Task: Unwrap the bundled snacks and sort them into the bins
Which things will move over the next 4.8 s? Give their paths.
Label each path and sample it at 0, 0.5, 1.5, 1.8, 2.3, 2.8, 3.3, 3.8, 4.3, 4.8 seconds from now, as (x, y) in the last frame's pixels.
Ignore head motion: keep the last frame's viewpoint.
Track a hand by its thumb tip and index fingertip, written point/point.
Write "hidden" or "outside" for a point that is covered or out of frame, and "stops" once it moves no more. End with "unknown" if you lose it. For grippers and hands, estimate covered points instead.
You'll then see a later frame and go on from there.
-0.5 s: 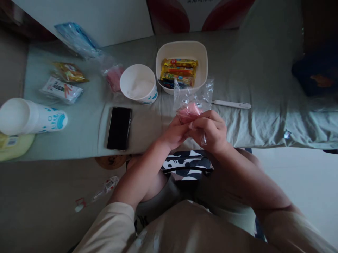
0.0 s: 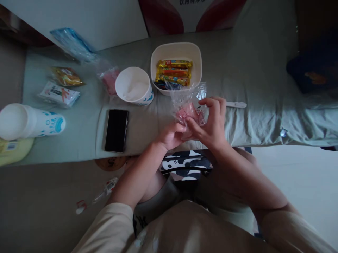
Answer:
pink snack packet: (189, 115) (189, 125) (194, 118) (189, 118) (195, 129) (194, 123) (182, 111) (181, 114) (187, 115) (189, 107)
clear plastic wrap sheet: (190, 105) (186, 116) (190, 110) (186, 107) (196, 124) (194, 120) (182, 108) (182, 112) (188, 112) (189, 105)
left hand: (187, 129)/(196, 122) (190, 113)/(193, 119) (203, 144)/(198, 113) (196, 133)/(196, 116) (198, 148)/(201, 143) (199, 136)/(199, 126) (195, 121)/(189, 109) (194, 133)/(193, 112) (196, 134)/(193, 111) (189, 119)/(187, 108)
right hand: (187, 118)/(197, 104) (187, 125)/(178, 109) (182, 124)/(193, 108) (221, 107)/(208, 94) (205, 132)/(188, 109) (200, 117)/(192, 118) (189, 122)/(179, 115) (187, 123)/(178, 113) (188, 122)/(180, 123) (190, 121)/(181, 118)

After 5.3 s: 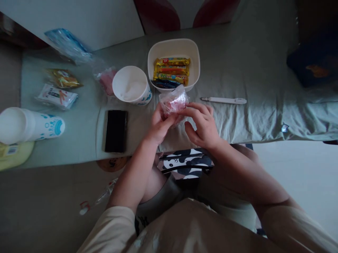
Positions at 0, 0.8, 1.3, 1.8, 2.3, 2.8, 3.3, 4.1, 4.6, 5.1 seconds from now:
pink snack packet: (174, 105) (168, 105) (171, 103) (169, 101) (165, 101) (166, 106) (178, 112) (189, 108) (192, 110) (189, 113)
clear plastic wrap sheet: (174, 102) (166, 102) (167, 100) (167, 98) (164, 97) (166, 101) (179, 111) (184, 108) (186, 114) (185, 113)
white utility knife: (224, 100) (212, 109) (180, 121) (181, 120) (182, 121) (222, 94) (215, 94) (218, 100) stops
left hand: (179, 114)/(174, 103) (170, 111)/(164, 102) (172, 113)/(169, 103) (172, 111)/(168, 102) (169, 107)/(164, 100) (171, 112)/(161, 101) (188, 117)/(169, 103) unknown
right hand: (189, 123)/(178, 113) (205, 111)/(204, 105) (179, 129)/(188, 125) (179, 124)/(187, 123) (181, 128)/(186, 126) (216, 101)/(217, 98) (212, 97)/(212, 93) (206, 114)/(205, 113) (230, 94)/(229, 93) (193, 118)/(192, 119)

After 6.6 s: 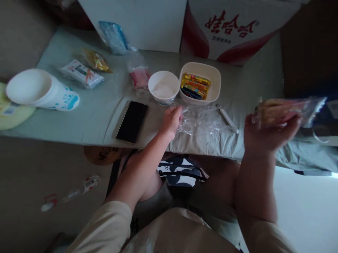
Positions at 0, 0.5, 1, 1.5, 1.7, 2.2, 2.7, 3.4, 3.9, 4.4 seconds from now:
pink snack packet: (283, 112) (242, 96) (213, 84) stops
clear plastic wrap sheet: (200, 122) (208, 127) (208, 125) (192, 138) (188, 138) (209, 117) (207, 121) (215, 113) (212, 121) (217, 116)
left hand: (185, 101)/(177, 117) (196, 109)/(189, 122) (198, 109)/(190, 122) (193, 129)/(178, 134) (172, 103)/(166, 124) (193, 111)/(186, 101) (190, 102)/(183, 105) (191, 126)/(176, 94) (187, 114)/(180, 106) (186, 116)/(172, 124)

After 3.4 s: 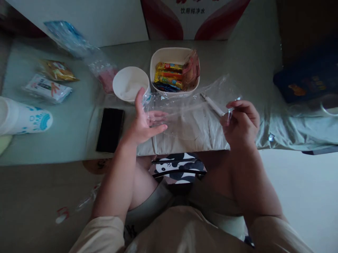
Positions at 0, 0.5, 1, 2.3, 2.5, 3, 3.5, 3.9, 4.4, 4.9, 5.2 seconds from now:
clear plastic wrap sheet: (193, 108) (190, 118) (191, 113) (171, 121) (185, 113) (181, 126) (182, 119) (180, 121) (184, 139) (177, 127) (178, 122)
left hand: (167, 127)/(148, 92) (155, 116)/(149, 107) (149, 121)/(143, 130) (141, 91)/(162, 99) (179, 116)/(184, 115) (177, 111)/(174, 112) (168, 115)/(165, 108) (168, 117)/(167, 117) (173, 119)/(169, 122) (163, 110)/(164, 109) (172, 117)/(173, 112)
right hand: (231, 113)/(232, 108) (226, 114)/(234, 100) (229, 121)/(227, 126) (177, 131)/(181, 110) (188, 116)/(198, 100) (195, 114)/(196, 119) (195, 125)/(206, 100) (195, 119)/(193, 121) (196, 117)/(197, 121) (187, 124)/(191, 125) (188, 123)/(190, 120)

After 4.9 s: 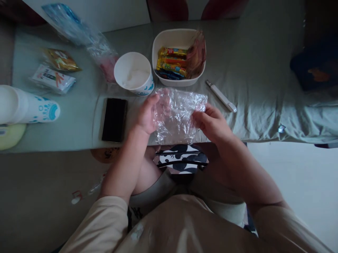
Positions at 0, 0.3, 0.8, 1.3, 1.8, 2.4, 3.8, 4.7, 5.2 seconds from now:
clear plastic wrap sheet: (180, 116) (181, 110) (192, 115) (182, 111) (185, 115) (186, 116) (185, 112) stops
left hand: (164, 97)/(167, 97) (174, 105)/(175, 101) (169, 100)/(168, 102) (171, 108)/(167, 99) (176, 106)/(180, 101) (186, 118)/(180, 112) (187, 112)/(179, 107) (190, 114)/(183, 114) (174, 101)/(179, 107)
right hand: (190, 112)/(195, 114) (191, 111)/(193, 109) (207, 103)/(209, 106) (190, 123)/(194, 101) (184, 118)/(186, 116) (185, 117)/(186, 111) (186, 113)/(193, 115) (186, 112)/(190, 115) (198, 110)/(192, 112)

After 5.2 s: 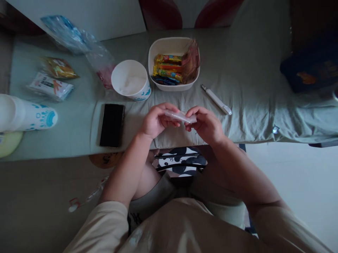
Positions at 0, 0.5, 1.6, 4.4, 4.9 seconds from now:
clear plastic wrap sheet: (180, 117) (180, 112) (120, 74) hidden hidden
pink snack bundle in clear wrap: (106, 74) (106, 74) hidden (77, 70) (186, 120)
left hand: (169, 107)/(175, 112) (175, 115)/(171, 102) (128, 83)/(116, 78) (85, 70)/(65, 56) (195, 135)/(186, 107)
right hand: (193, 114)/(188, 117) (185, 116)/(188, 114) (188, 120)/(184, 121) (169, 124)/(167, 122) unknown

